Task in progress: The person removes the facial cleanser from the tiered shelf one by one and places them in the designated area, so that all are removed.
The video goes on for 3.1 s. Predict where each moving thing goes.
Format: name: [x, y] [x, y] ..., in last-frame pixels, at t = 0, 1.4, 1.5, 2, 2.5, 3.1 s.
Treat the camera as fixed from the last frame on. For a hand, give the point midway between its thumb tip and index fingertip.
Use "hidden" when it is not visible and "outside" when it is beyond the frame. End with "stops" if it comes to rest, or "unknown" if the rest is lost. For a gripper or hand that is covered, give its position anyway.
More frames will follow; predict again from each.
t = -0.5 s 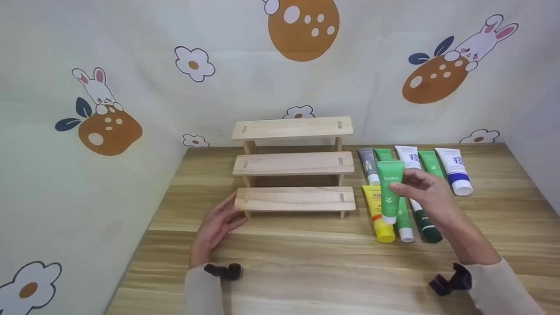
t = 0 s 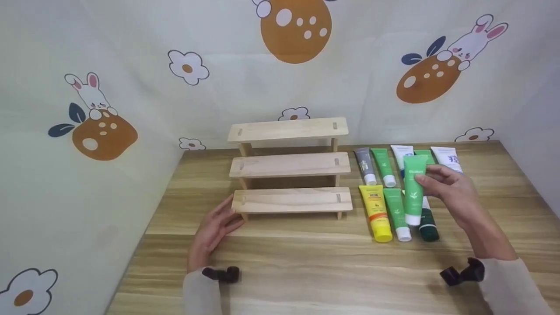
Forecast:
green facial cleanser tube with white cap: [415, 188] [444, 210] [444, 212] [444, 217] stops
right hand: [415, 174] [441, 196] [441, 198] [439, 204] stops

